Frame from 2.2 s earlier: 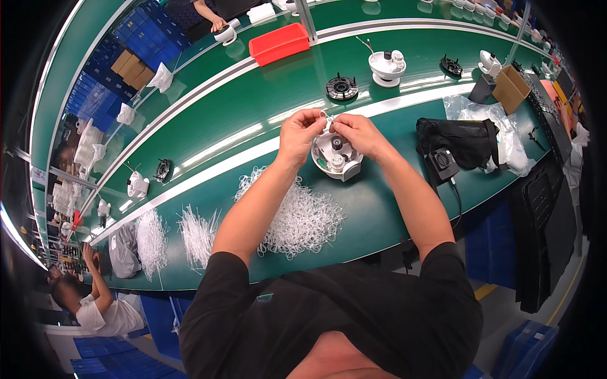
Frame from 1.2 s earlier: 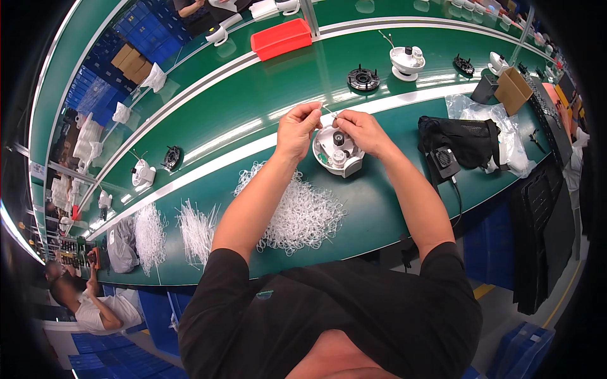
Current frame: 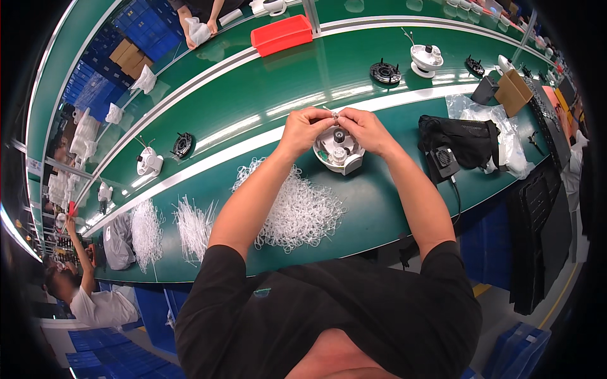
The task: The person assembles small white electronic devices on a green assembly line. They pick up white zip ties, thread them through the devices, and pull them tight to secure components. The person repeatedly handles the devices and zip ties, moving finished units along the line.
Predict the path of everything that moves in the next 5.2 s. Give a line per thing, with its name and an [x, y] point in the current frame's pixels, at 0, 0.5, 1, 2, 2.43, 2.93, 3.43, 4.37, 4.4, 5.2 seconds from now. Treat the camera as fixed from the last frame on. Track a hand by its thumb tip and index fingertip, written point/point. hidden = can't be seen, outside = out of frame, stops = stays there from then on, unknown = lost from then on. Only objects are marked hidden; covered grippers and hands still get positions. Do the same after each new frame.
white round electronic device: [340, 148] [340, 148] [343, 149] [303, 78] stops
white round electronic device: [149, 162] [149, 162] [149, 162] [149, 162] [149, 162] [149, 162] [149, 162] [194, 127] [195, 125] [336, 154]
white zip tie: hidden hidden hidden hidden hidden [291, 164] [282, 141] hidden hidden hidden
left hand: [332, 120]/[333, 116] [333, 132]/[336, 129] [328, 130]/[328, 127] [283, 84]/[288, 87] [288, 146]/[283, 143] [287, 164]/[286, 160] [280, 140]/[279, 139] [197, 134]/[201, 132] [199, 133]/[203, 131] [321, 152]/[322, 148]
right hand: [340, 119]/[338, 123] [348, 110]/[344, 113] [346, 133]/[347, 130] [363, 119]/[363, 118] [364, 122]/[363, 121] [362, 124]/[362, 123] [362, 124]/[363, 123] [363, 122]/[361, 120] [356, 124]/[354, 122] [346, 123]/[354, 116]

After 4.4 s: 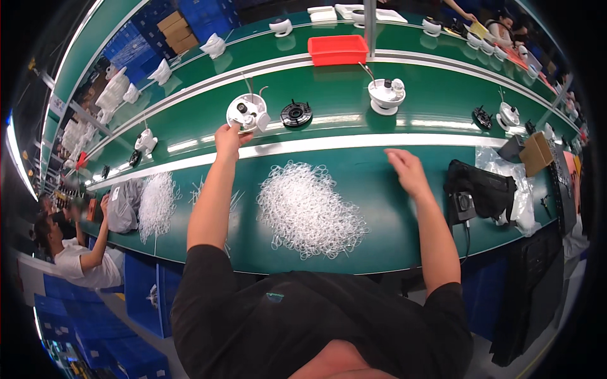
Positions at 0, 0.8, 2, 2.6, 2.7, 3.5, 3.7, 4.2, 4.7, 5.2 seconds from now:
white round electronic device: [248, 113] [382, 174] [378, 173] stops
left hand: [239, 123]/[242, 123] [356, 172]/[356, 169] [357, 172]/[356, 172] [354, 168]/[352, 168] [349, 155]/[347, 154] [365, 139]/[367, 137] [366, 140]/[368, 139] [366, 145]/[368, 141] [366, 147]/[365, 144] [364, 150]/[363, 148]
right hand: [392, 153]/[390, 151] [385, 150]/[392, 146] [383, 157]/[384, 159] [392, 147]/[390, 146] [390, 146]/[387, 145] [372, 146]/[372, 145] [374, 147]/[373, 144] [376, 148]/[374, 144] [381, 138]/[379, 138] [376, 156]/[377, 152]

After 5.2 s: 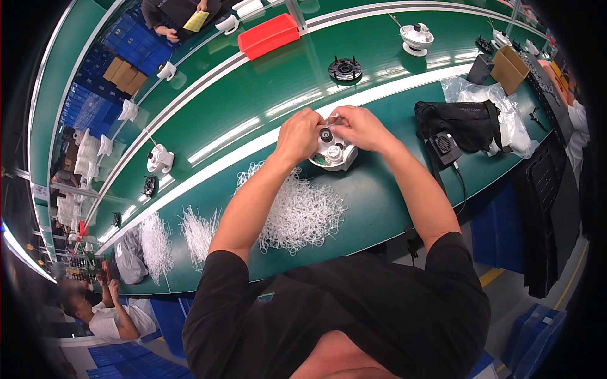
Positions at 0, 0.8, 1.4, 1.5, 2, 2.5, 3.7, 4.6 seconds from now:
white round electronic device: [332, 146] [331, 146] [279, 89] [398, 49] stops
white round electronic device: [160, 159] [160, 159] [160, 159] [160, 159] [160, 159] [160, 159] [303, 130] [341, 134]
white zip tie: hidden hidden hidden hidden [288, 157] [239, 129] hidden [312, 113]
left hand: [320, 127]/[319, 125] [313, 134]/[312, 138] [269, 99]/[271, 105] [281, 119]/[277, 121] [286, 155]/[282, 151] [233, 130]/[234, 132] [287, 140]/[293, 139] [307, 112]/[307, 110]
right hand: [334, 128]/[336, 124] [360, 101]/[358, 102] [357, 112]/[356, 110] [357, 113]/[356, 111] [355, 117]/[354, 114] [358, 116]/[357, 113] [322, 109]/[322, 101] [346, 106]/[342, 107]

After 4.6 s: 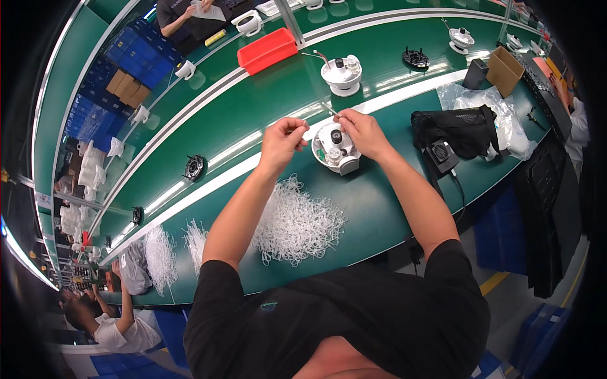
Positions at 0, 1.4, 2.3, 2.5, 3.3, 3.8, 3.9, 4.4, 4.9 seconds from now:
white round electronic device: [337, 148] [336, 149] [336, 152] [335, 149] [276, 105] stops
white zip tie: [309, 129] [333, 125] [332, 127] hidden hidden hidden hidden hidden hidden
left hand: [304, 128]/[305, 125] [328, 133]/[329, 130] [323, 129]/[320, 127] [317, 129]/[310, 125] [275, 109]/[280, 112] [199, 220]/[197, 222] [198, 222]/[195, 223] [207, 218]/[206, 218] [189, 205]/[194, 205]
right hand: [342, 121]/[339, 122] [341, 115]/[337, 116] [345, 136]/[344, 131] [345, 128]/[345, 121] [358, 129]/[359, 125] [365, 124]/[366, 121] [365, 124]/[366, 121] [371, 128]/[373, 125] [278, 165]/[275, 157]

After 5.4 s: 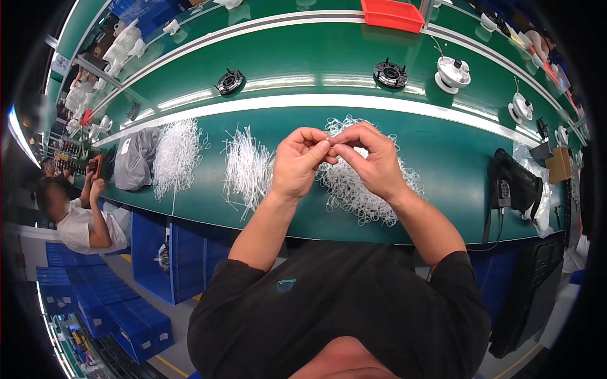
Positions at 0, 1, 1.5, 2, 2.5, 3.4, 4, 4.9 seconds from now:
white zip tie: [329, 140] [337, 146] [346, 147] hidden hidden hidden hidden hidden
left hand: [323, 142]/[324, 137] [331, 148]/[331, 143] [343, 150]/[343, 145] [287, 138]/[282, 137] [258, 140]/[254, 141] [299, 133]/[297, 130] [296, 135]/[296, 132] [297, 145]/[297, 141]
right hand: [338, 147]/[338, 141] [346, 146]/[345, 142] [349, 151]/[355, 147] [357, 153]/[363, 147] [359, 151]/[363, 147] [314, 140]/[316, 132] [309, 136]/[307, 128] [317, 142]/[318, 134]

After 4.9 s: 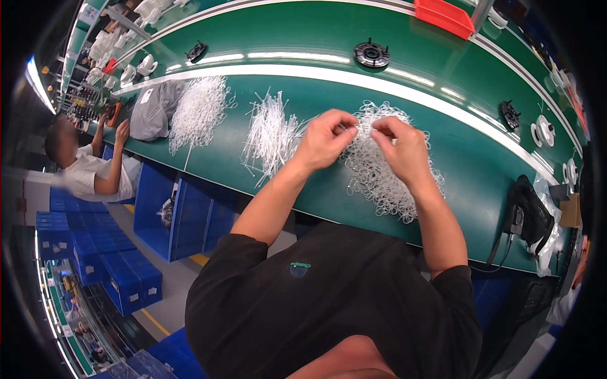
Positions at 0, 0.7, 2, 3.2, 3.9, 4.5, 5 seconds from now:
white zip tie: hidden hidden [356, 115] [357, 129] hidden hidden hidden
white zip tie: hidden hidden hidden hidden hidden [303, 100] [339, 114]
left hand: [350, 128]/[350, 123] [286, 94]/[280, 94] [352, 117]/[353, 114] [352, 129]/[354, 127] [283, 112]/[281, 111] [295, 85]/[297, 88] [331, 106]/[333, 101]
right hand: [376, 132]/[379, 123] [395, 136]/[398, 130] [363, 122]/[364, 115] [361, 129]/[372, 123] [388, 128]/[394, 127] [365, 123]/[370, 112] [346, 127]/[350, 122]

